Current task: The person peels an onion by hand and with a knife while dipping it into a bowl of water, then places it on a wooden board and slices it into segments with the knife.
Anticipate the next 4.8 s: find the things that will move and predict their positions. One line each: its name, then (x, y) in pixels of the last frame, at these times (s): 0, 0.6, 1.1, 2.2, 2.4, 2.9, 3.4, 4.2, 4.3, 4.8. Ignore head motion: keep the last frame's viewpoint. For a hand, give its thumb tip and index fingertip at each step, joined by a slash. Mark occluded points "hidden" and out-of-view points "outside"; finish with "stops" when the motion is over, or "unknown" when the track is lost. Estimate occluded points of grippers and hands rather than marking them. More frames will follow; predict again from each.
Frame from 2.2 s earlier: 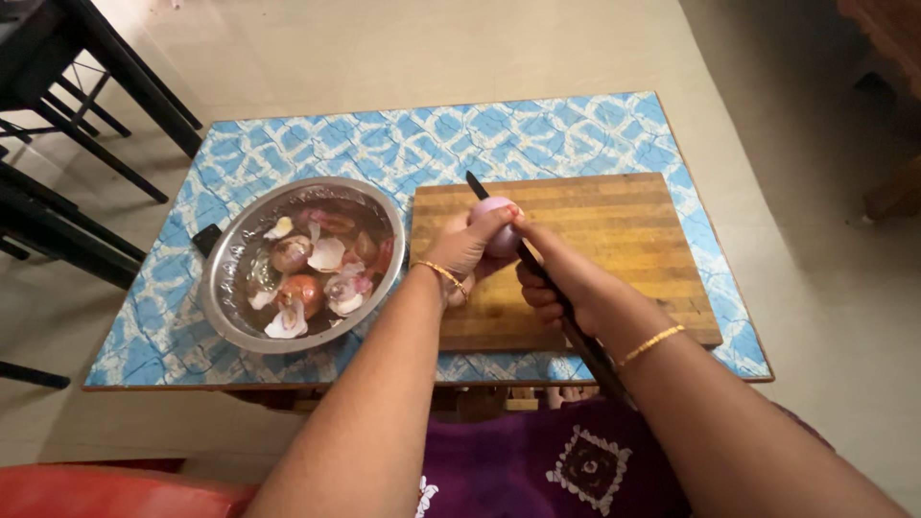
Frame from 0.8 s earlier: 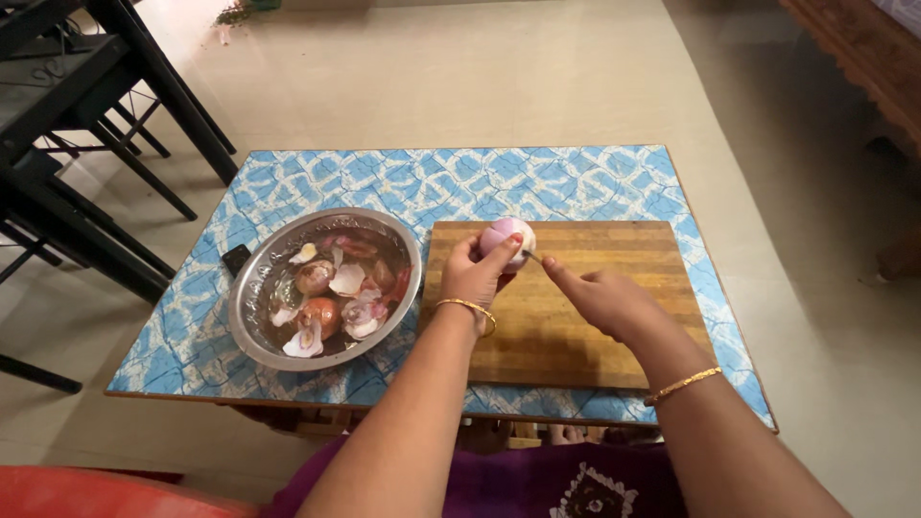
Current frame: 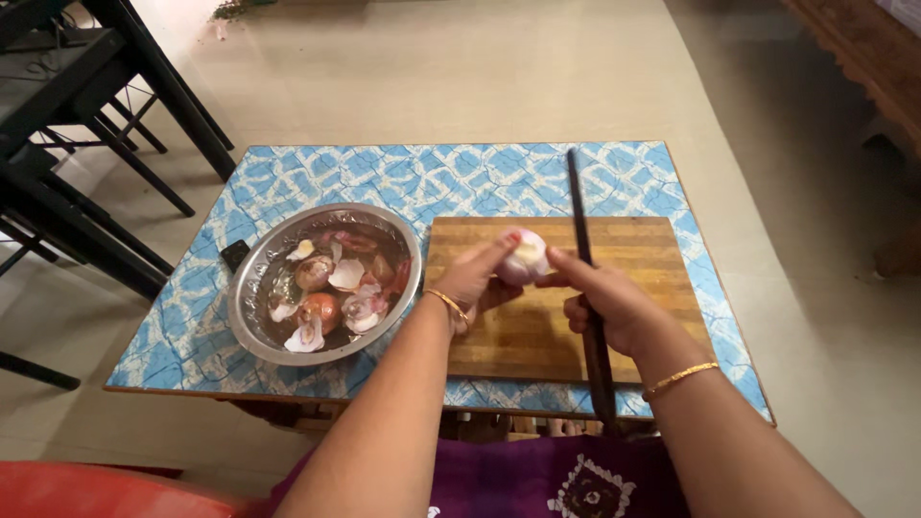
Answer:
long black knife: (589, 281) (597, 270) (640, 335) (605, 266) (623, 266) (618, 272) (621, 274) (568, 291) (558, 288) (556, 285)
peeled onion half: (532, 258) (573, 267) (597, 257) (631, 269) stops
peeled onion chunk: (515, 259) (495, 263) (490, 259) (576, 239) (595, 234) (588, 240) (591, 244) (533, 267) (529, 268) (512, 254)
left hand: (509, 232)/(522, 240) (521, 255)/(500, 255) (480, 229)/(491, 244) (507, 233)/(506, 242) (512, 258)/(501, 254) (505, 241)/(502, 239) (376, 246)/(362, 231) (514, 249)/(518, 264) (517, 255)/(521, 263) (497, 230)/(508, 245)
right hand: (554, 250)/(543, 276) (562, 291)/(593, 274) (593, 261)/(605, 287) (554, 257)/(575, 250) (576, 238)/(583, 246) (570, 245)/(578, 257) (574, 247)/(582, 250) (518, 290)/(534, 274) (513, 294)/(529, 268) (549, 257)/(544, 279)

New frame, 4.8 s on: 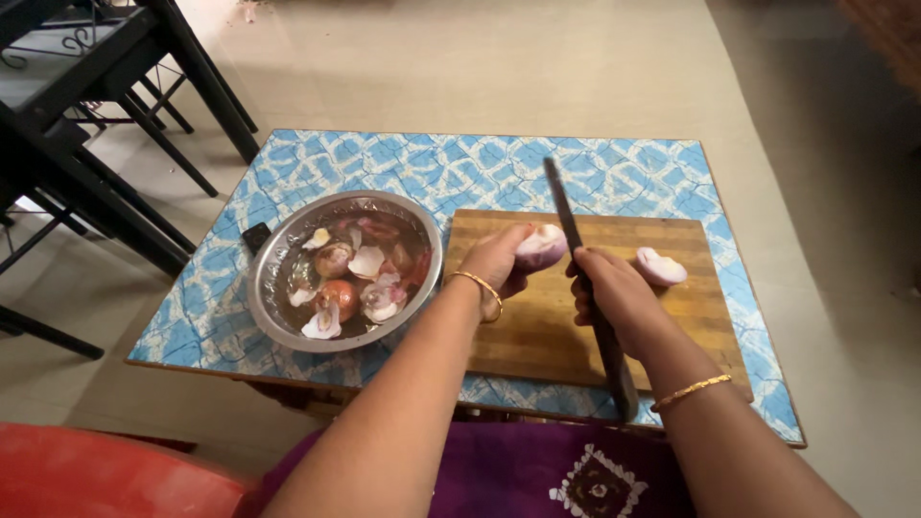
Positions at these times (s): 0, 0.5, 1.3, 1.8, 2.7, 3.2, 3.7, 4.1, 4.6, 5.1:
long black knife: (586, 282) (573, 265) (553, 258) (562, 274) (566, 302) (565, 301) (594, 301) (579, 272) (571, 270) (593, 272)
peeled onion chunk: (541, 248) (539, 249) (536, 256) (541, 241) (531, 248) (548, 251) (525, 261) (526, 278) (520, 280) (514, 282)
left hand: (527, 223)/(537, 239) (526, 224)/(535, 238) (514, 224)/(528, 228) (510, 225)/(521, 223) (504, 236)/(516, 244) (534, 237)/(543, 252) (524, 249)/(508, 246) (530, 232)/(518, 225) (548, 247)/(545, 252) (528, 242)/(526, 244)
right hand: (581, 253)/(573, 276) (528, 271)/(573, 268) (530, 267)/(558, 288) (542, 258)/(545, 294) (550, 264)/(571, 305) (550, 272)/(572, 311) (565, 259)/(593, 298) (553, 273)/(577, 290) (541, 279)/(581, 286) (553, 289)/(591, 284)

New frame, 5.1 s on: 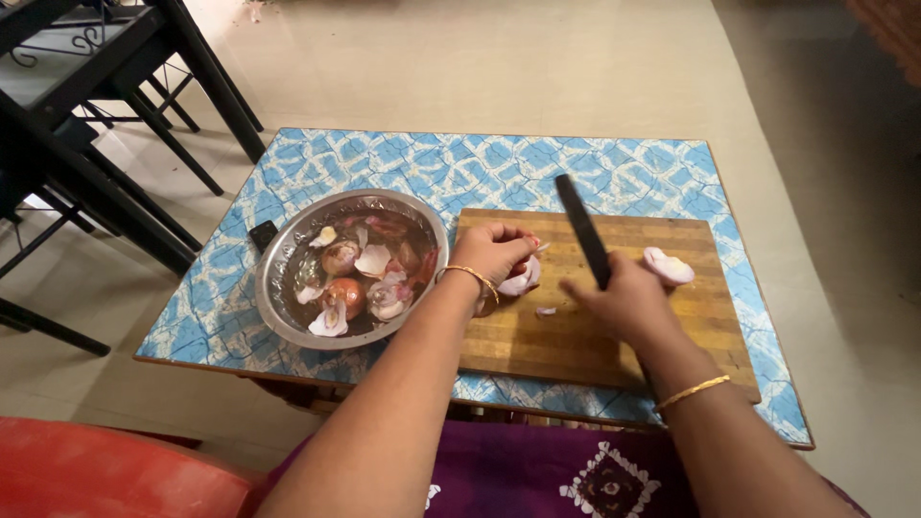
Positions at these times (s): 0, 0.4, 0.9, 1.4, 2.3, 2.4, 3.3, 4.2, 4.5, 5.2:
long black knife: (600, 270) (558, 292) (561, 290) (618, 261) (602, 280) (600, 281) (609, 286) (585, 285) (573, 302) (565, 313)
peeled onion chunk: (521, 276) (521, 276) (521, 276) (521, 276) (521, 276) (521, 276) (526, 272) (561, 254) (555, 255) (551, 248)
left hand: (535, 240)/(532, 242) (534, 243)/(531, 243) (531, 243)/(529, 244) (537, 251)/(546, 248) (400, 215)/(392, 216) (387, 232)/(362, 226) (532, 307)/(520, 261) (538, 242)/(552, 250) (540, 242)/(547, 250) (536, 231)/(551, 241)
right hand: (560, 288)/(598, 282) (543, 319)/(559, 298) (555, 310)/(565, 293) (575, 263)/(597, 256) (567, 273)/(578, 270) (568, 274)/(579, 269) (593, 244)/(592, 257) (544, 268)/(557, 268) (542, 263)/(556, 291) (539, 257)/(549, 302)

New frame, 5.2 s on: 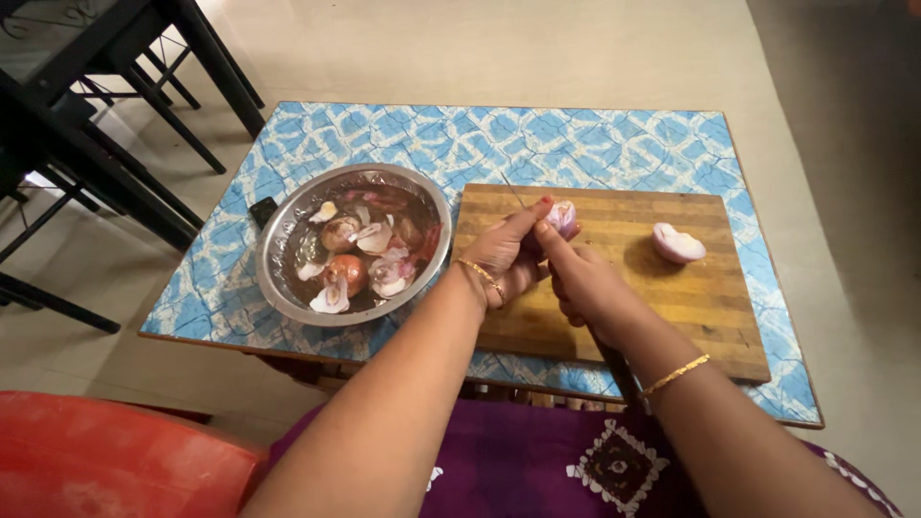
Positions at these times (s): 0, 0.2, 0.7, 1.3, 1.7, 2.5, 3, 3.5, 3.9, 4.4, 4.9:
long black knife: (573, 285) (569, 284) (581, 284) (582, 293) (609, 276) (610, 280) (608, 279) (596, 268) (599, 269) (602, 275) (603, 264)
peeled onion chunk: (560, 219) (553, 215) (564, 231) (543, 235) (506, 227) (500, 232) stops
peeled onion wedge: hidden hidden hidden hidden hidden hidden hidden (540, 272) (530, 266) (502, 239) (473, 211)
left hand: (544, 201)/(559, 212) (545, 204)/(553, 209) (553, 207)/(567, 224) (539, 202)/(540, 219) (524, 237)/(503, 211) (522, 233)/(530, 211) (530, 280)/(529, 275) (571, 240)/(570, 251) (567, 229)/(569, 236) (403, 224)/(371, 209) (476, 191)/(483, 183)
right hand: (547, 227)/(557, 274) (545, 228)/(562, 285) (560, 213)/(577, 274) (568, 220)/(571, 279) (594, 234)/(598, 265) (594, 236)/(590, 269) (588, 235)/(591, 271) (579, 228)/(573, 254) (582, 222)/(573, 250) (582, 226)/(583, 255) (587, 224)/(584, 244)

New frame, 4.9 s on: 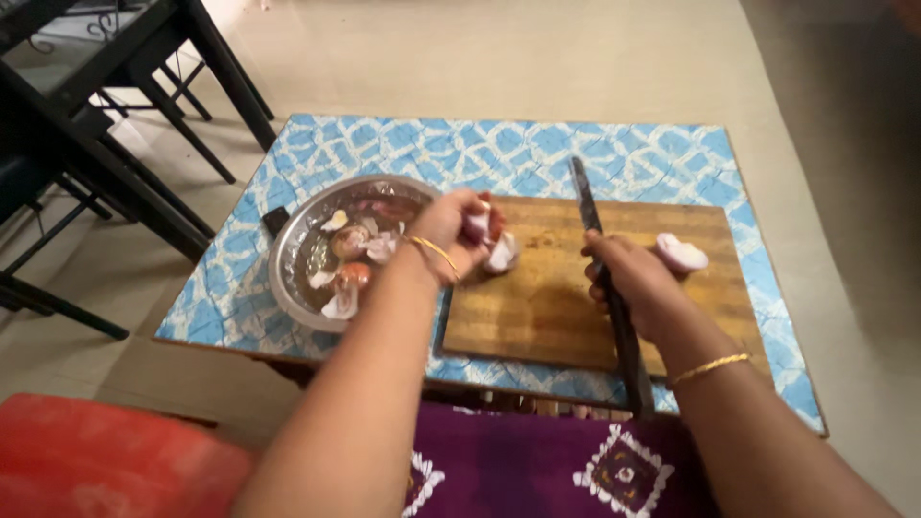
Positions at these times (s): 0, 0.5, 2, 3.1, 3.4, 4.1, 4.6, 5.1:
long black knife: (606, 276) (601, 267) (634, 262) (576, 260) (571, 250) (587, 287) (600, 270) (583, 253)
peeled onion wedge: (479, 224) (551, 259) (532, 244) (562, 243) (565, 232) (567, 231) hidden hidden
left hand: (482, 205)/(488, 198) (557, 237)/(572, 223) (527, 228)/(536, 221) (553, 239)/(550, 249) (549, 238)/(550, 246) (529, 225)/(520, 235) (532, 225)/(533, 227) (549, 238)/(556, 235)
right hand: (590, 238)/(587, 257) (571, 245)/(567, 244) (612, 267)/(634, 256) (548, 259)/(566, 260) (554, 246)/(558, 259) (568, 248)/(585, 279) (555, 251)/(572, 278) (548, 246)/(584, 268)

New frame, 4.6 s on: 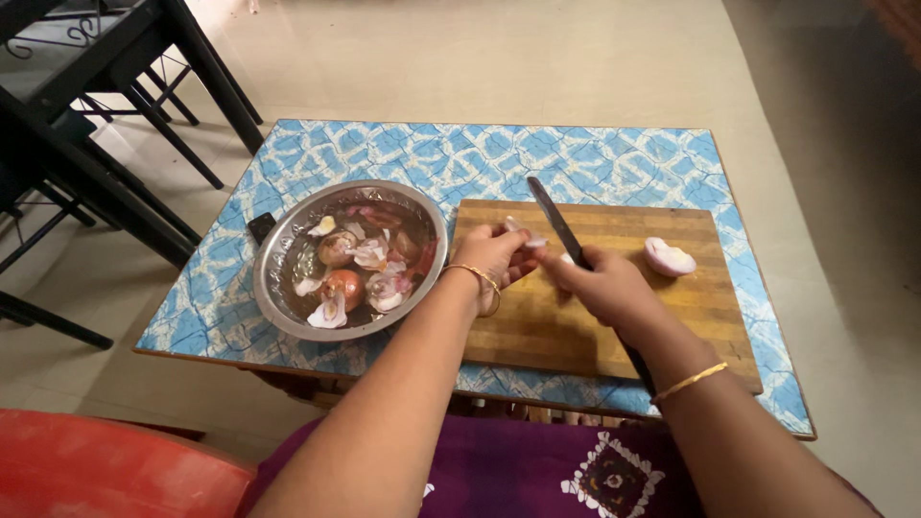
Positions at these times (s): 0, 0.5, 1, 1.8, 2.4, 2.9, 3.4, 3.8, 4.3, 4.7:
long black knife: (590, 276) (572, 260) (569, 258) (577, 265) (584, 269) (586, 254) (617, 262) (589, 278) (656, 278) (666, 269)
peeled onion chunk: (488, 259) (488, 259) (488, 259) (488, 259) (488, 259) (488, 259) (496, 254) (505, 245) (516, 240) (517, 236)
left hand: (522, 230)/(522, 232) (538, 244)/(545, 240) (520, 225)/(520, 217) (548, 251)/(544, 256) (386, 228)/(393, 221) (388, 198)/(373, 192) (499, 247)/(498, 230) (508, 248)/(508, 235) (524, 235)/(523, 221) (523, 231)/(521, 219)
right hand: (544, 257)/(562, 284) (537, 253)/(574, 274) (544, 251)/(567, 277) (538, 272)/(582, 273) (556, 275)/(588, 270) (583, 239)/(586, 253) (580, 274)/(612, 276) (576, 291)/(587, 271) (629, 297)/(654, 287) (642, 287)/(663, 299)

